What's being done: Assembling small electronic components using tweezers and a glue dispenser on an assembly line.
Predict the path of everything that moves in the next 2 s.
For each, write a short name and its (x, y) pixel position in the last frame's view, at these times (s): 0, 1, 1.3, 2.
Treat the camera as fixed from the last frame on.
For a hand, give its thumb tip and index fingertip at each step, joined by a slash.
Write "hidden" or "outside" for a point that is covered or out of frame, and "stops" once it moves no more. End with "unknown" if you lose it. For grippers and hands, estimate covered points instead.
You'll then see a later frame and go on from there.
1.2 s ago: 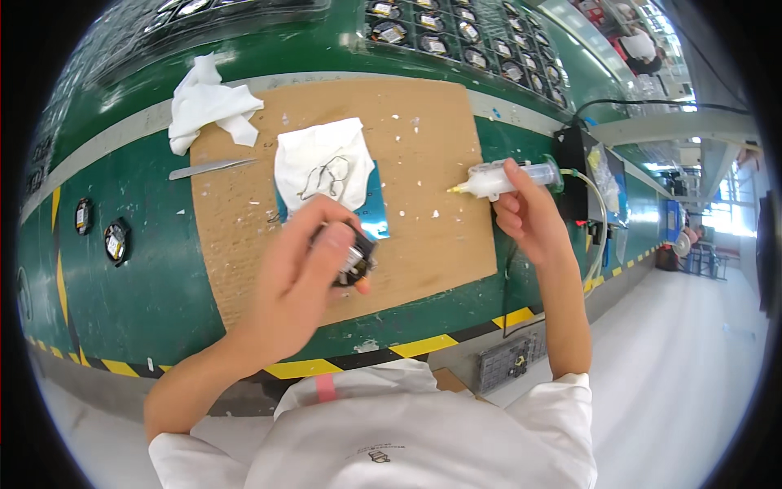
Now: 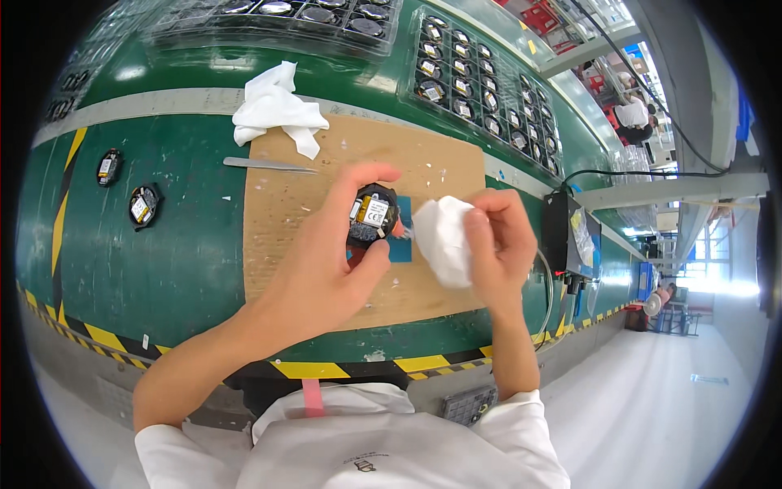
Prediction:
round black electronic component: (373, 214) (390, 245) (373, 227) (365, 214)
flat white cloth with black rings: (445, 240) (426, 228) (426, 228) hidden
crumpled white cloth: (277, 109) (277, 109) (291, 106) (424, 228)
left hand: (376, 250)/(392, 178) (383, 276)/(413, 225) (380, 262)/(402, 205) (371, 249)/(386, 183)
right hand: (459, 216)/(464, 212) (392, 154)/(390, 134) (336, 112)/(344, 110) (412, 223)/(406, 205)

